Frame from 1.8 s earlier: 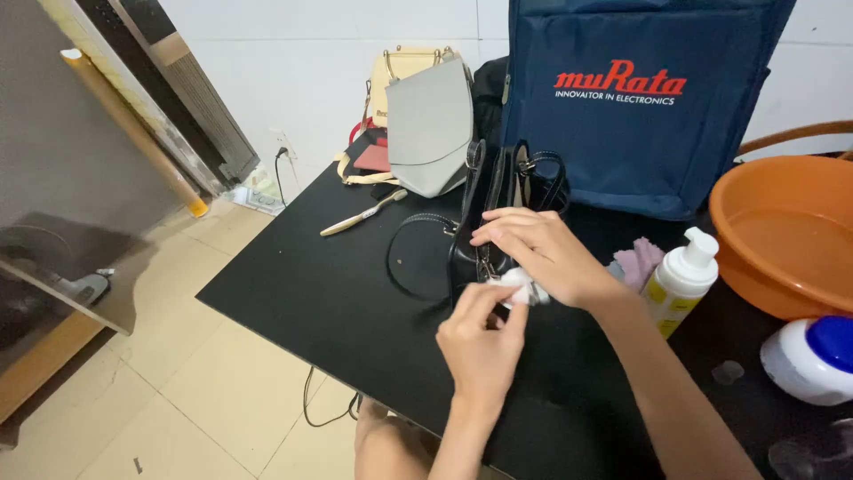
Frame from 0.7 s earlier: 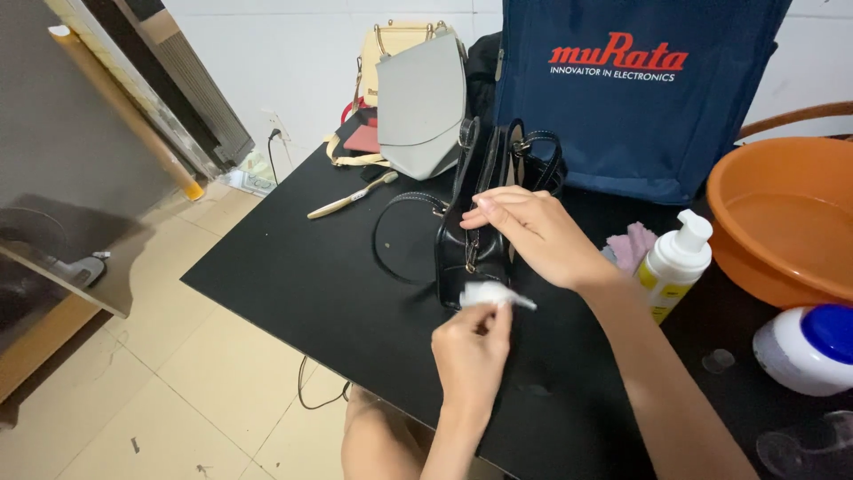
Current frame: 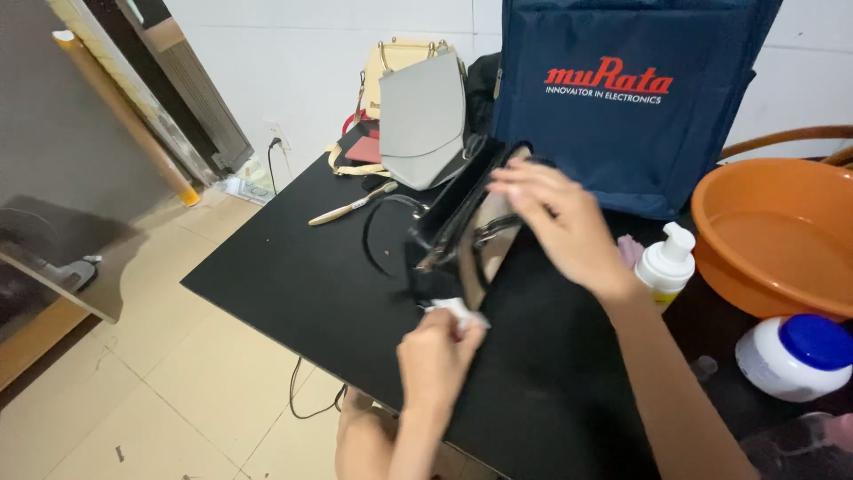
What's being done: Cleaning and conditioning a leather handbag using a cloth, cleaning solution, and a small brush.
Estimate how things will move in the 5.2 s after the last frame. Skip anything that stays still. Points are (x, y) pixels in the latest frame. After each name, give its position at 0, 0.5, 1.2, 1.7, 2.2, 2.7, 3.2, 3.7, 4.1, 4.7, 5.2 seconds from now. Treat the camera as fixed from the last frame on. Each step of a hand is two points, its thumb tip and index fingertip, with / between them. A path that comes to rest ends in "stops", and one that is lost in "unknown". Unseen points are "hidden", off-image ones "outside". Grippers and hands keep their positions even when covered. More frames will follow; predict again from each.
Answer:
white cleaning cloth: (457, 313) (367, 296) (425, 271) (435, 221) (432, 195) (497, 198) (426, 266) (382, 227) (372, 231) (383, 184) (414, 253)
left hand: (473, 325)/(453, 339) (373, 310)/(374, 321) (445, 257)/(443, 255) (432, 219)/(428, 217) (438, 209)/(434, 198) (522, 215)/(524, 207) (419, 291)/(421, 288) (374, 228)/(379, 216) (397, 250)/(404, 248) (385, 198)/(386, 187) (406, 252)/(409, 265)
right hand: (513, 192)/(490, 189) (547, 191)/(541, 180) (548, 226)/(539, 212) (544, 225)/(533, 208) (547, 227)/(534, 211) (548, 228)/(539, 211) (548, 227)/(540, 212) (541, 227)/(534, 215) (531, 229)/(529, 218) (528, 233)/(529, 219) (517, 237)/(519, 224)

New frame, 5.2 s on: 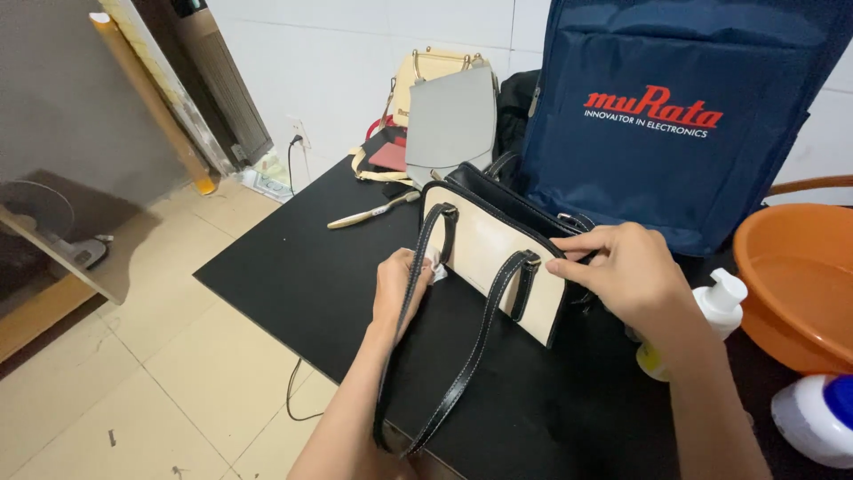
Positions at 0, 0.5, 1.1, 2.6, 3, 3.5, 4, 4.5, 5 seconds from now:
white cleaning cloth: (435, 269) (447, 249) (461, 261) (484, 237) (477, 259) (466, 264) (493, 258) (466, 261) (493, 251)
left hand: (425, 268)/(428, 282) (449, 245)/(456, 256) (464, 267)/(468, 268) (476, 243)/(478, 251) (462, 263)/(465, 271) (458, 259)/(451, 274) (493, 263)/(495, 263) (462, 254)/(462, 268) (485, 263)/(494, 255)

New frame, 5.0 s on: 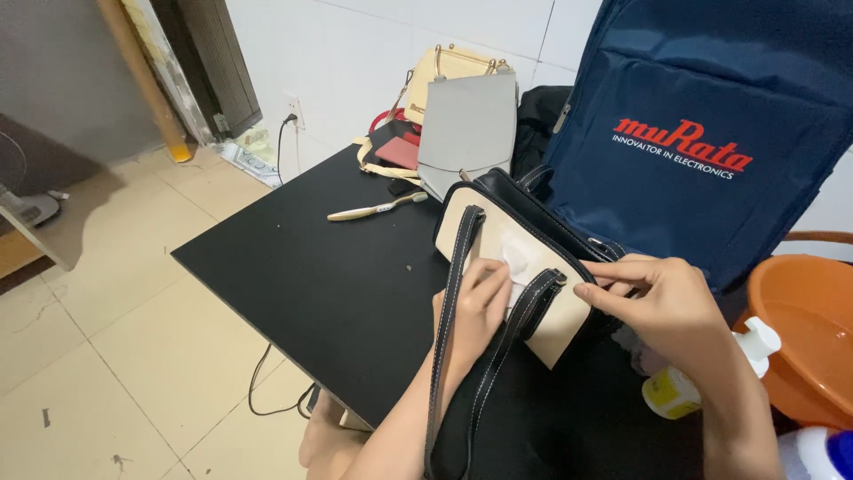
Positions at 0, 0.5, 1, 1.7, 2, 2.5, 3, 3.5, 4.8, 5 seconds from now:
white cleaning cloth: (514, 264) (484, 262) (524, 273) (519, 268) (512, 272) (482, 263) (531, 290) (522, 274) (484, 272) (471, 260)
left hand: (504, 276)/(515, 268) (473, 267)/(477, 254) (523, 291)/(534, 287) (510, 284)/(520, 283) (501, 279)/(517, 268) (481, 261)/(479, 250) (531, 296)/(540, 288) (512, 283)/(520, 285) (477, 261)/(469, 263) (467, 256)/(459, 279)

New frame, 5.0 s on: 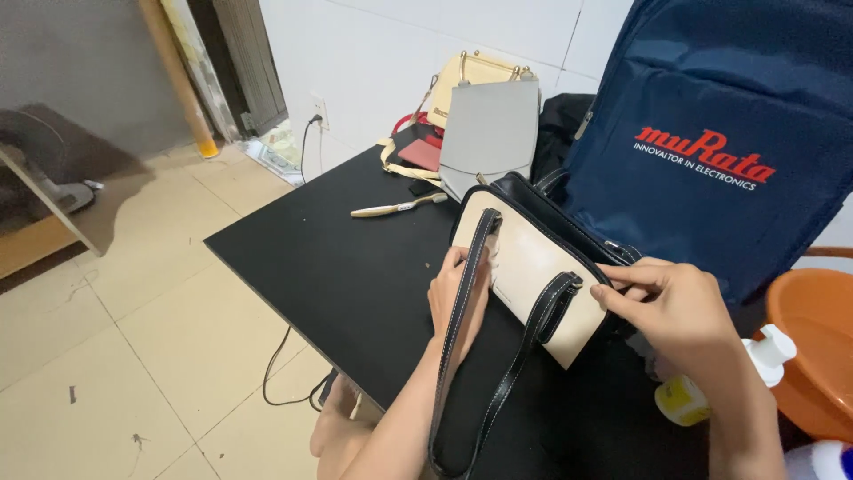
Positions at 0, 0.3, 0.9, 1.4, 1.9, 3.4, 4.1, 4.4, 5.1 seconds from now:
white cleaning cloth: (490, 260) (518, 251) (512, 233) (506, 277) (527, 300) (517, 313) (531, 330) (507, 316) (535, 364)
left hand: (486, 256)/(477, 278) (531, 261)/(535, 243) (511, 242)/(509, 229) (501, 288)/(506, 271) (527, 310)/(539, 298) (521, 315)/(521, 321) (541, 319)/(538, 316) (502, 302)/(508, 301) (510, 339)/(512, 354)

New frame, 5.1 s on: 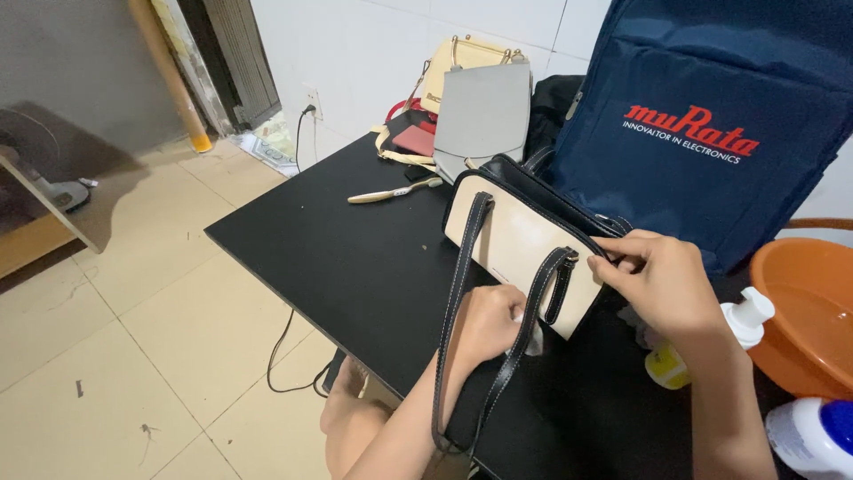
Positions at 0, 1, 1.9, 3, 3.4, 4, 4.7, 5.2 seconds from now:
white cleaning cloth: (530, 333) (321, 329) (584, 317) (607, 297) (601, 312) (580, 363) (599, 300) (585, 320)
left hand: (507, 311)/(509, 325) (313, 310)/(313, 314) (577, 301)/(577, 298) (612, 293)/(607, 278) (604, 306)/(597, 317) (566, 345)/(581, 353) (594, 295)/(594, 278) (579, 326)/(578, 305)
right hand: (596, 263)/(587, 244) (599, 250)/(586, 235) (612, 259)/(599, 248) (621, 259)/(604, 248) (621, 262)/(609, 258) (600, 280)/(593, 272) (622, 264)/(611, 255) (628, 257)/(612, 249)

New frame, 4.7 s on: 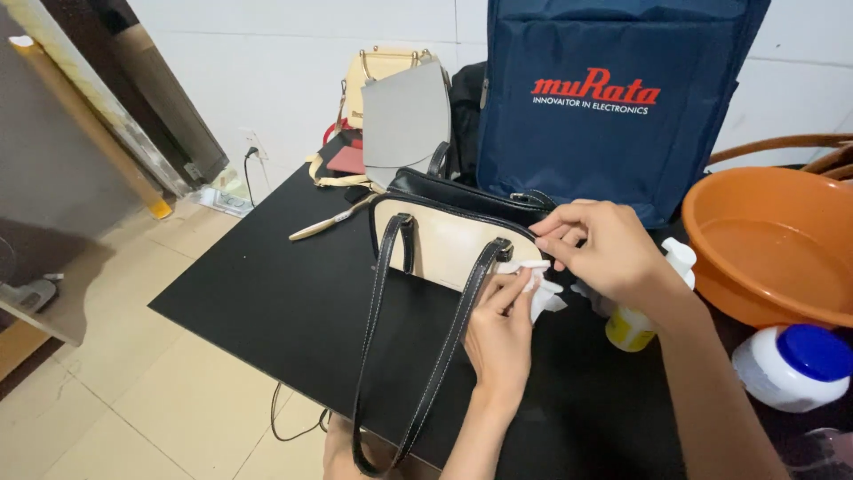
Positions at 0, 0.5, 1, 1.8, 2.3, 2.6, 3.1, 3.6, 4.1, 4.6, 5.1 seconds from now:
cream and black leather handbag: (458, 241) (462, 242) (461, 244) (462, 242) (462, 245) (469, 245) (468, 245) (465, 241) (462, 247) (463, 252) (456, 268)
white cleaning cloth: (538, 287) (536, 307) (524, 316) (542, 294) (549, 356) (483, 252) (450, 194) (507, 201) (466, 195) (401, 185) (374, 207)
left hand: (532, 283)/(529, 266) (532, 314)/(528, 294) (514, 316)/(515, 298) (531, 298)/(532, 287) (537, 355)/(549, 357) (471, 238)/(474, 231) (449, 223)/(461, 205) (496, 233)/(519, 222) (452, 223)/(471, 212) (393, 206)/(405, 196) (377, 225)/(378, 206)
right hand: (546, 248)/(535, 241) (552, 239)/(536, 235) (552, 238)/(536, 238) (554, 232)/(546, 231) (552, 243)/(537, 235) (569, 228)/(559, 207) (567, 227)/(557, 198) (560, 225)/(568, 201) (548, 217)/(560, 206) (546, 227)/(555, 223) (504, 273)/(518, 282)

